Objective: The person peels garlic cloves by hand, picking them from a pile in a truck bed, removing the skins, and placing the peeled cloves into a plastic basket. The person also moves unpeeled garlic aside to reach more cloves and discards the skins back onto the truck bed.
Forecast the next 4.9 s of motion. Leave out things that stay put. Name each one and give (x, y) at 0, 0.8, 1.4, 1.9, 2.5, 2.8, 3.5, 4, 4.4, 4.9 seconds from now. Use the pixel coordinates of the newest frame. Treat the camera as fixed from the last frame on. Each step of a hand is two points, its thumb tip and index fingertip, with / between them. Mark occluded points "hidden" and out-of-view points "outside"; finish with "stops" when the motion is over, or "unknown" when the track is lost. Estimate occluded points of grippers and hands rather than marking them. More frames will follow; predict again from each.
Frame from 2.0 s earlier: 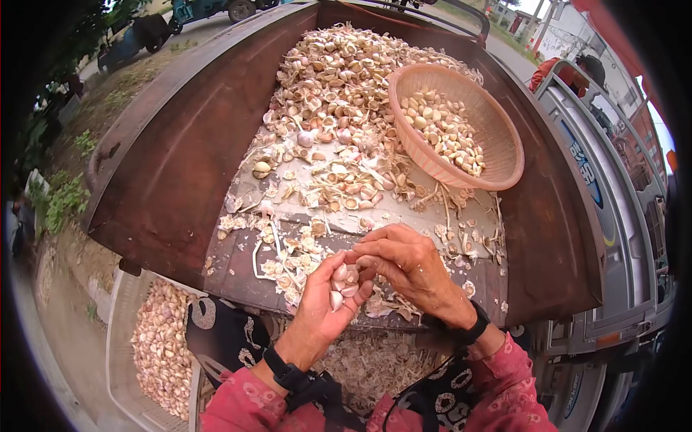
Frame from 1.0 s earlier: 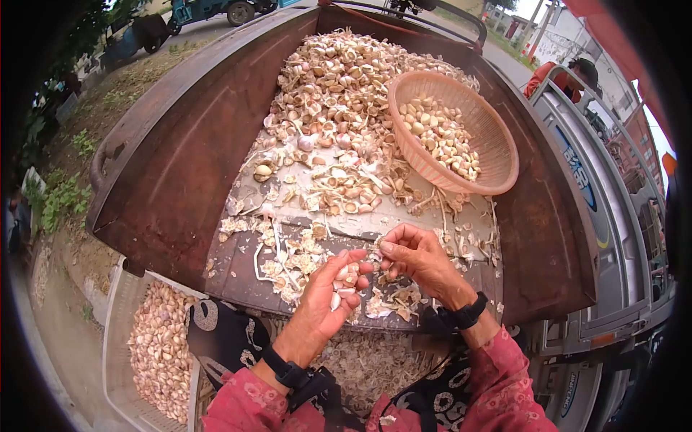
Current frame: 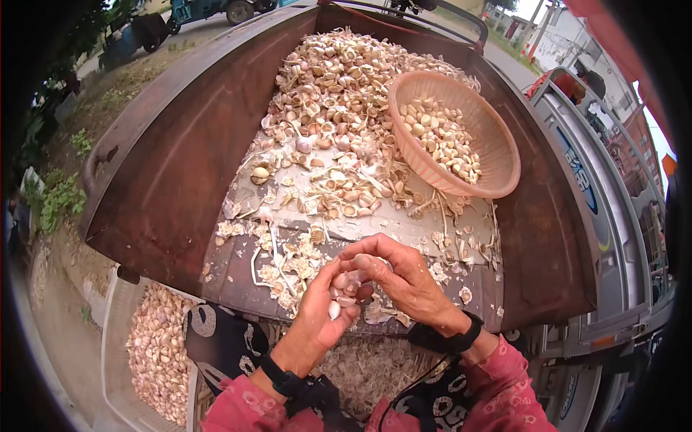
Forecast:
handful of garlic cloves: (343, 292) (339, 283) (329, 291) hidden hidden hidden hidden hidden hidden hidden
handful of garlic cloves: hidden hidden hidden hidden hidden hidden hidden hidden (321, 298) (335, 288)
left hand: (337, 260)/(356, 264) (337, 257)/(354, 258) (321, 260)/(338, 262) (99, 335)/(97, 321) (397, 332)/(386, 315) (384, 326)/(393, 317) (381, 265)/(396, 267) (348, 270)/(361, 283) (313, 280)/(325, 282) (336, 285)/(345, 279)
right hand: (370, 243)/(363, 243) (367, 218)/(366, 212) (365, 204)/(364, 191) (386, 250)/(378, 232) (390, 331)/(382, 321) (386, 340)/(379, 329) (410, 268)/(408, 257) (463, 290)/(460, 277) (387, 330)/(378, 320) (459, 284)/(461, 278)

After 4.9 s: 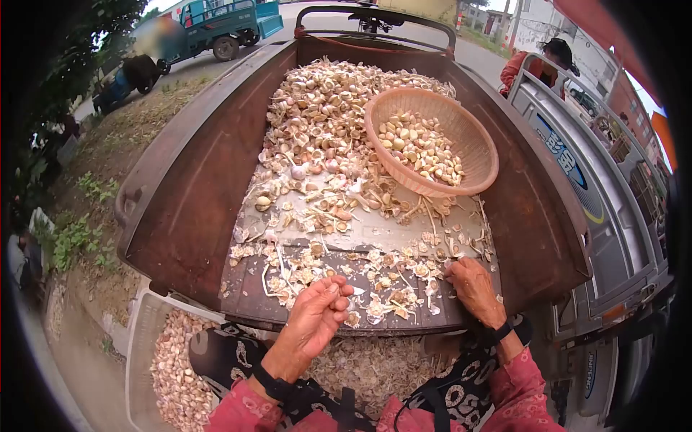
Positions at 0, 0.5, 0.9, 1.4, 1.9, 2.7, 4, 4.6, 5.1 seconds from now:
handful of garlic cloves: (332, 288) (304, 276) (268, 267) (282, 277) (290, 281) (293, 280) (286, 272) (290, 267) (294, 263)
left hand: (333, 286)/(341, 280) (296, 255)/(308, 263) (259, 250)/(267, 254) (274, 253)/(286, 258) (283, 257)/(297, 263) (289, 258)/(300, 262) (278, 250)/(292, 253) (284, 249)/(290, 248) (311, 256)/(303, 238)
right hand: (450, 277)/(451, 271) (322, 237)/(315, 223) (340, 248)/(343, 244) (345, 230)/(341, 234) (317, 241)/(314, 234) (310, 313)/(302, 302) (335, 212)/(337, 207) (325, 209)/(326, 202) (329, 243)/(332, 237)

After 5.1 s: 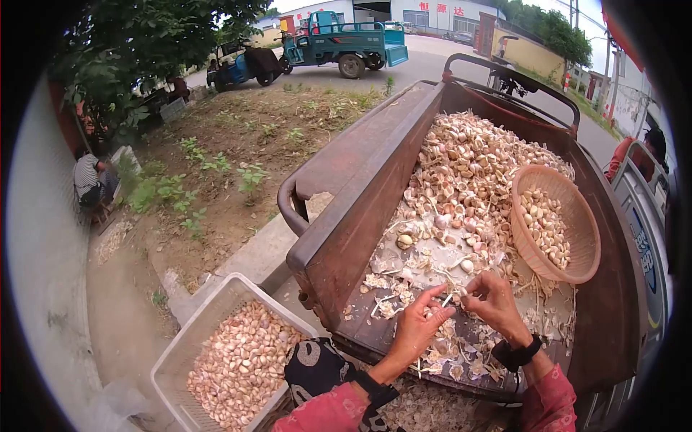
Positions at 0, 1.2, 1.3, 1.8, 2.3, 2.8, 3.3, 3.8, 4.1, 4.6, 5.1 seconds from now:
handful of garlic cloves: (432, 310) (428, 325) (428, 326) (404, 319) (418, 321) (436, 327) (444, 321) (427, 318) (428, 323) (435, 325) (447, 319)
plump pale garlic clove: (467, 266) (467, 266) (467, 266) (467, 266) (467, 266) (467, 266) (467, 266) (467, 275) (487, 313) (472, 310) (459, 308)
left hand: (453, 309)/(447, 289) (423, 303)/(437, 303) (424, 304)/(438, 306) (400, 296)/(409, 300) (413, 298)/(426, 301) (437, 301)/(445, 307) (443, 304)/(452, 305) (422, 293)/(439, 300) (426, 298)/(441, 303) (433, 302)/(446, 308) (439, 294)/(455, 302)
right hand: (467, 300)/(470, 295) (470, 306)/(467, 302) (473, 288)/(470, 282) (419, 283)/(420, 277) outside (529, 403)/(521, 398) (484, 291)/(484, 288) (469, 283)/(470, 272) (493, 321)/(487, 308) outside (477, 310)/(477, 299)

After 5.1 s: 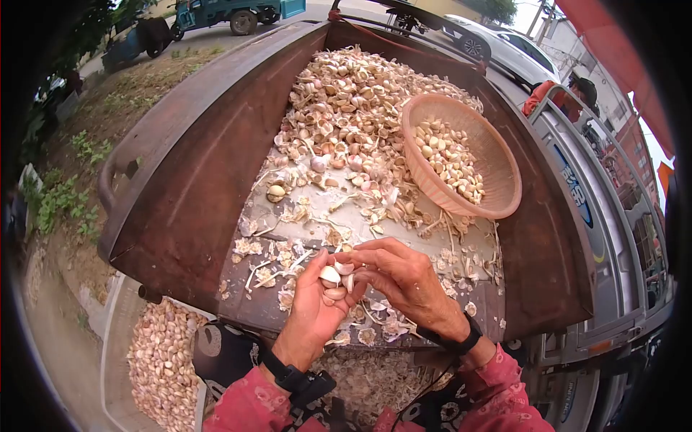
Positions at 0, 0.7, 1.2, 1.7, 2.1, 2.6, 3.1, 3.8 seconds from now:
handful of garlic cloves: (335, 281) (334, 283) (331, 290) (339, 287) (277, 318) hidden hidden hidden
garlic piece with dry skin: hidden hidden hidden hidden hidden (385, 210) (370, 262) (360, 280)
left hand: (319, 251)/(340, 259) (329, 259)/(347, 255) (356, 270)/(361, 264) (357, 270)/(364, 268) (266, 300)/(286, 293) (141, 380)/(134, 365) (359, 276)/(365, 273) (353, 283)/(354, 282)
right hand: (367, 267)/(363, 253) (401, 235)/(395, 223) (377, 278)/(377, 265) (383, 284)/(373, 264) (405, 253)/(402, 245) (389, 224)/(386, 218) (380, 265)/(379, 253) (364, 270)/(361, 277)

